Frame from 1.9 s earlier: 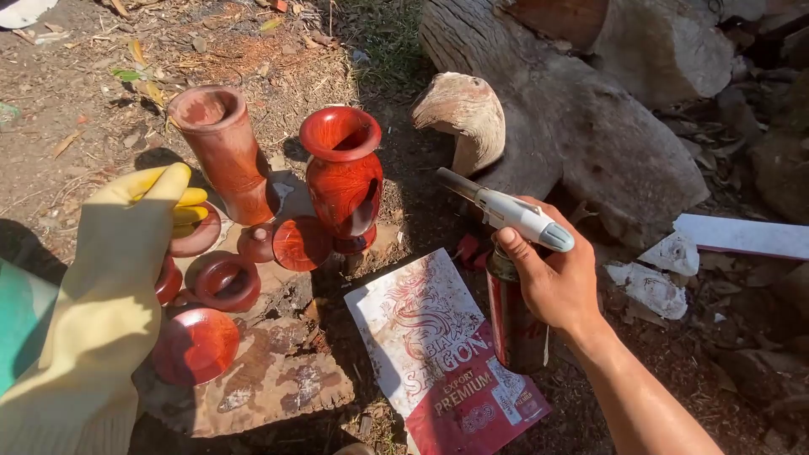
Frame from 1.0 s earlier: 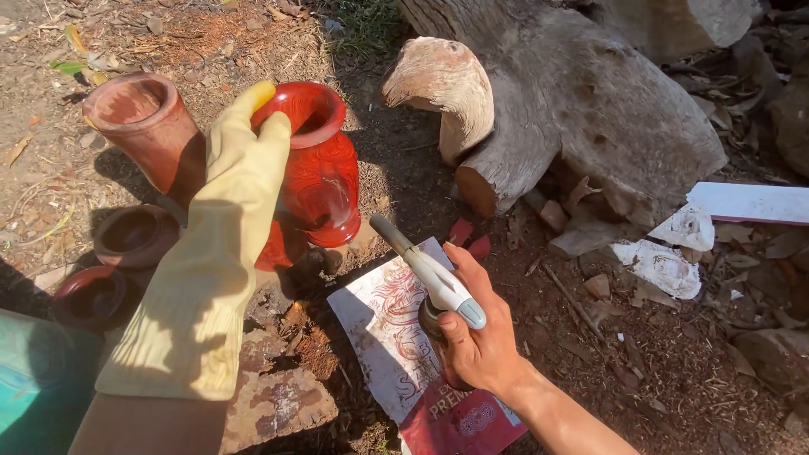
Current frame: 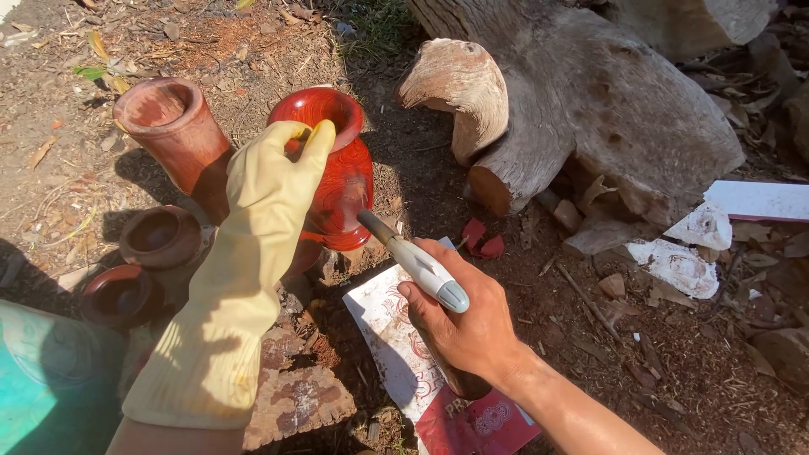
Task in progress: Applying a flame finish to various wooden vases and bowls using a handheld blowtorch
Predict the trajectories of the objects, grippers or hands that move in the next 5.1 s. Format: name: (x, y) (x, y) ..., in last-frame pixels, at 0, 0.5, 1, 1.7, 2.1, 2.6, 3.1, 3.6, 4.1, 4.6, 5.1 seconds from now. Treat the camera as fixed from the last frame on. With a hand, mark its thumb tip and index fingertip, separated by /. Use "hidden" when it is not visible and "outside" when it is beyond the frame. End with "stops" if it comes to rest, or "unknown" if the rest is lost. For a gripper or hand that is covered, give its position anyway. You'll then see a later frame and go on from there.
glossy red wooden vase: (334, 173) (335, 173) (339, 169) (337, 172) (340, 169) (340, 171) (328, 186) (303, 188) (318, 188) stops
handheld blowtorch with gas canister: (427, 284) (434, 277) (431, 281) (419, 289) (428, 284) (428, 291) (470, 324) (443, 309) (436, 287) (443, 365) (438, 356)
left hand: (326, 132)/(309, 135) (326, 131)/(306, 144) (331, 132)/(312, 141) (333, 131)/(316, 138) (335, 126)/(316, 133) (347, 141)/(304, 145) (307, 122)/(271, 158) (257, 123)/(247, 151) (289, 126)/(262, 160) (276, 116)/(242, 151) (281, 117)/(245, 156)
right hand: (403, 287)/(410, 246) (409, 281)/(420, 236) (408, 283)/(419, 244) (401, 294)/(407, 254) (410, 289)/(417, 251) (415, 298)/(420, 263) (456, 333)/(454, 292) (427, 320)/(427, 283) (418, 296)/(420, 250) (432, 380)/(432, 341) (425, 370)/(426, 331)

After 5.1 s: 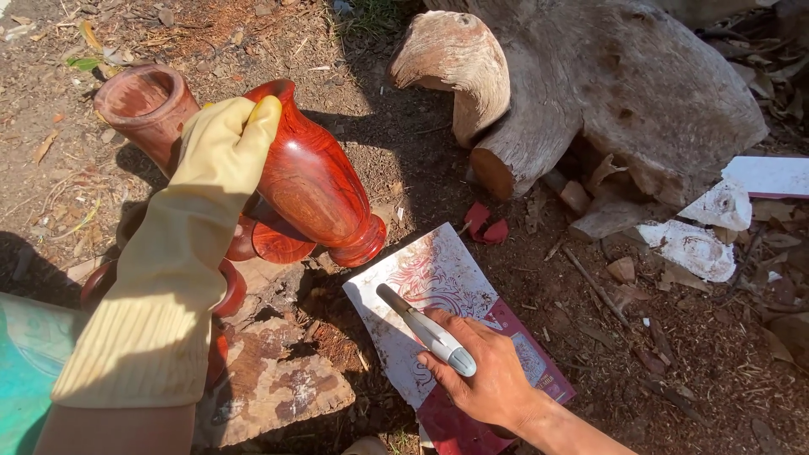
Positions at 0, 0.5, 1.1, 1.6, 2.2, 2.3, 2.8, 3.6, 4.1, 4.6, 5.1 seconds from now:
glossy red wooden vase: (312, 177) (307, 180) (323, 166) (321, 163) (312, 161) stops
handheld blowtorch with gas canister: (437, 344) (499, 311) (466, 322) (435, 317) (477, 297) (475, 298) (432, 304) (434, 295) (439, 299) (432, 308) (427, 301)
left hand: (268, 100)/(233, 142) (299, 89)/(245, 147) (304, 129)/(296, 139) (303, 121)/(294, 131) (284, 83)/(277, 142) (284, 88)/(280, 136) (290, 89)/(280, 149) (286, 91)/(279, 151) (296, 93)/(278, 152) (300, 96)/(276, 148) (293, 94)/(264, 147)
right hand: (423, 358)/(426, 318) (481, 315)/(487, 280) (447, 329)/(449, 295) (418, 324)/(423, 289) (457, 301)/(466, 262) (453, 303)/(460, 262) (412, 312)/(416, 275) (411, 306)/(419, 255) (420, 308)/(427, 271) (418, 316)/(420, 282) (407, 312)/(414, 269)

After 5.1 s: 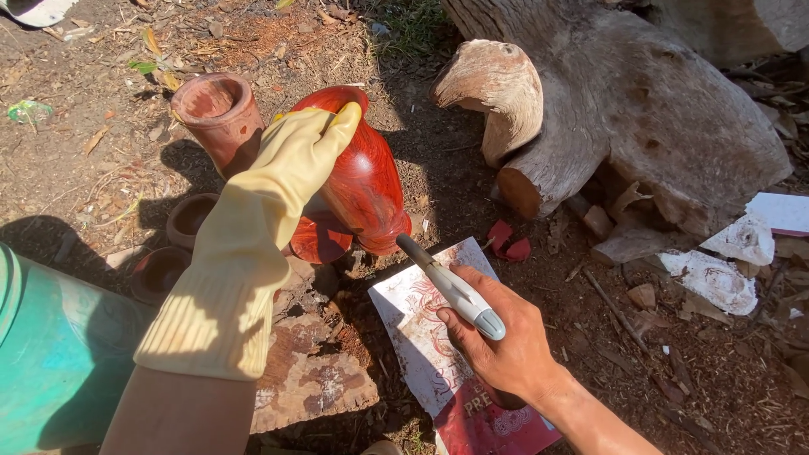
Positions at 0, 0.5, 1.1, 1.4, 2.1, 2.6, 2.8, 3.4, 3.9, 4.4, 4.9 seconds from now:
glossy red wooden vase: (362, 172) (362, 173) (358, 175) (363, 178) (387, 183) (368, 169) stops
handheld blowtorch with gas canister: (461, 306) (450, 311) (484, 310) (475, 320) (578, 333) (515, 335) (457, 321) (439, 308) (428, 315) (441, 311) (432, 322)
left hand: (351, 106)/(318, 152) (354, 107)/(324, 155) (346, 109)/(312, 156) (349, 113)/(335, 157) (405, 141)/(365, 161) (372, 139)/(360, 124) (371, 112)/(342, 161) (380, 111)/(356, 164) (381, 111)/(349, 161) (382, 114)/(344, 156) (387, 122)/(347, 160)
right hand: (442, 314)/(449, 275) (433, 320)/(439, 287) (465, 319)/(473, 280) (456, 330)/(462, 283) (565, 329)/(570, 301) (497, 340)/(503, 303) (440, 332)/(447, 301) (421, 311)/(437, 275) (414, 322)/(426, 290) (420, 315)/(438, 278) (415, 330)/(428, 297)

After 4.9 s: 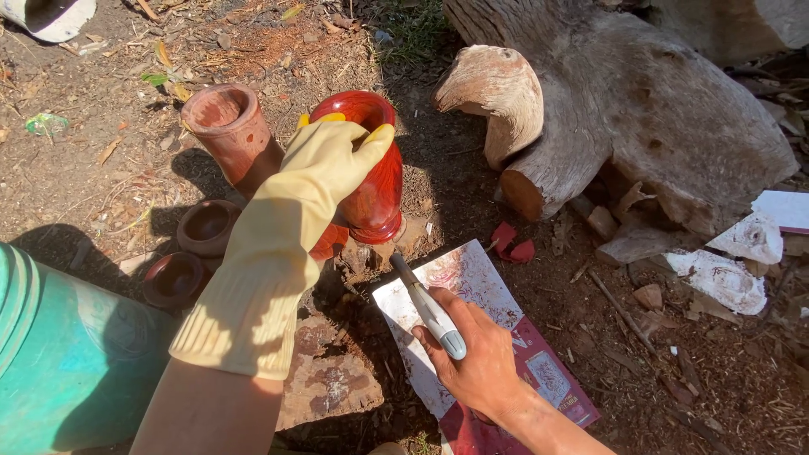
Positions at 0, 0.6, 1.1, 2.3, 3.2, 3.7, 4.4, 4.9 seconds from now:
handheld blowtorch with gas canister: (435, 321) (463, 339) (460, 341) (462, 340) (442, 308) (445, 305) (437, 300) (433, 299)
left hand: (388, 126)/(350, 164) (367, 129)/(325, 155) (342, 108)/(328, 143) (358, 133)/(334, 176) (358, 138)/(338, 178) (373, 138)/(351, 159) (349, 116)/(329, 126) (344, 113)/(325, 123)
right hand: (419, 330)/(431, 297) (449, 348)/(453, 316) (448, 368)/(455, 313) (450, 375)/(460, 303) (422, 328)/(437, 273) (426, 324)/(440, 268) (421, 313)/(431, 270) (417, 311)/(429, 268)

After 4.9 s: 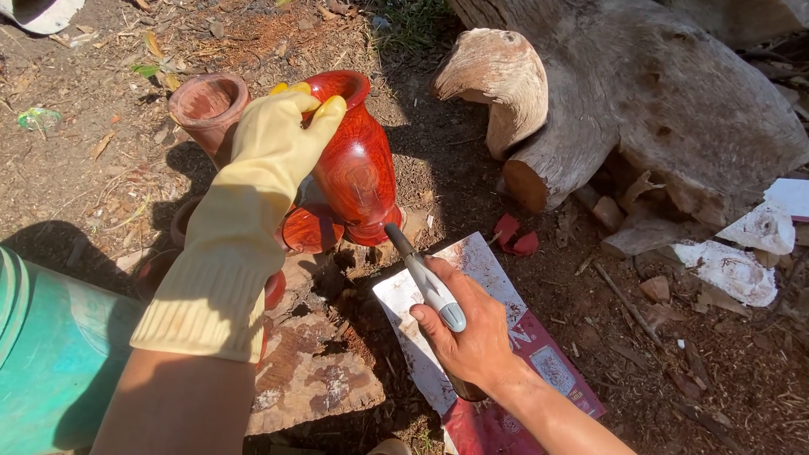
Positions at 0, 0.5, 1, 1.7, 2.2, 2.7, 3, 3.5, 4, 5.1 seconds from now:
handheld blowtorch with gas canister: (434, 296) (433, 298) (429, 299) (443, 312) (415, 315) (436, 307) (424, 324) (450, 326) (450, 314) (440, 303)
left hand: (339, 102)/(320, 112) (336, 99)/(318, 113) (327, 91)/(311, 97) (324, 92)/(315, 110) (326, 94)/(314, 100) (326, 94)/(318, 120) (338, 96)/(335, 132) (308, 133)/(310, 83) (309, 136)/(309, 85) (315, 128)/(320, 80)
right hand: (417, 309)/(430, 264) (416, 310)/(425, 268) (415, 312)/(421, 272) (429, 325)/(438, 286) (400, 330)/(410, 291) (420, 317)/(432, 281) (410, 339)/(418, 298) (437, 344)/(440, 296) (435, 334)/(442, 281) (426, 319)/(434, 275)

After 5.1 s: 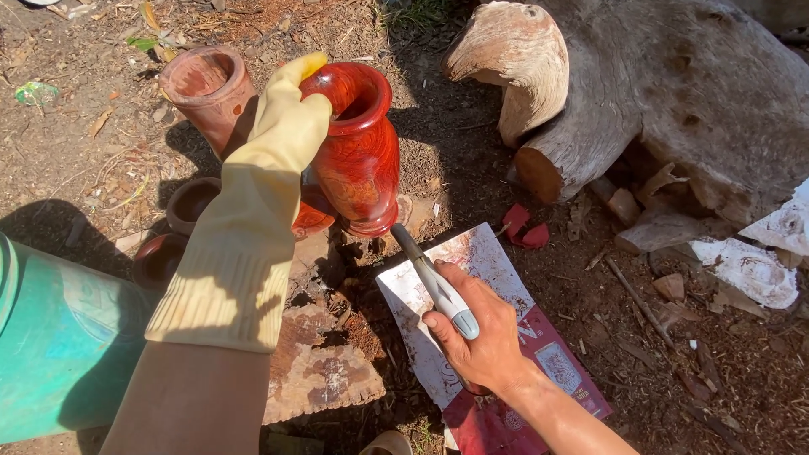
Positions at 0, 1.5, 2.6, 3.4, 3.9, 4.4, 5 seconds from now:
glossy red wooden vase: (355, 152) (351, 149) (376, 150) (372, 157) (372, 157) (363, 147) (358, 165)
handheld blowtorch with gas canister: (445, 301) (449, 292) (460, 299) (459, 296) (453, 288) (453, 315) (544, 294)
left hand: (314, 109)/(321, 56) (316, 98)/(322, 54) (373, 78)/(344, 51) (370, 113)/(383, 86) (393, 85)/(338, 98) (308, 67)/(273, 56) (326, 91)/(332, 95)
right hand: (430, 317)/(439, 270) (435, 314)/(446, 259) (444, 313)/(455, 267) (443, 317)/(448, 255) (437, 304)/(450, 249) (439, 332)/(443, 279) (547, 308)/(546, 241)

